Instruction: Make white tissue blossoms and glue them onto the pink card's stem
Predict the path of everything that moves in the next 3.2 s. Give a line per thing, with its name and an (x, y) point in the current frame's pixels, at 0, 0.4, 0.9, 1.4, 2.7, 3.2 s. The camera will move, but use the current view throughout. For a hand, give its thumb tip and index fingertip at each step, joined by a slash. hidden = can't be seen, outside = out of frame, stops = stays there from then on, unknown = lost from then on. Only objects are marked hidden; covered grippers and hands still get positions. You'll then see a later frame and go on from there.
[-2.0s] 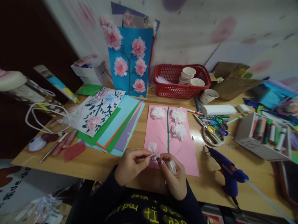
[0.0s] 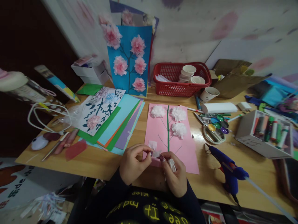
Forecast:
small white tissue square: (152, 145) (152, 145) (152, 145) (152, 145) (155, 144) (160, 150)
thin white tissue piece: (156, 154) (157, 153) (155, 154) (154, 153) (121, 122) (121, 122)
thin white tissue piece: hidden hidden hidden (137, 140) (128, 122) (128, 122)
wad of white tissue squares: (172, 165) (168, 164) (169, 163) (168, 162) (174, 158) (175, 160)
left hand: (149, 153)/(153, 154) (149, 155)/(154, 155) (148, 151)/(150, 150) (135, 141)/(134, 139) (150, 143)/(150, 144) (156, 150)/(155, 151)
right hand: (161, 157)/(158, 160) (158, 157)/(156, 159) (160, 158)/(157, 160) (159, 156)/(157, 160) (166, 150)/(162, 149) (165, 152)/(162, 156)

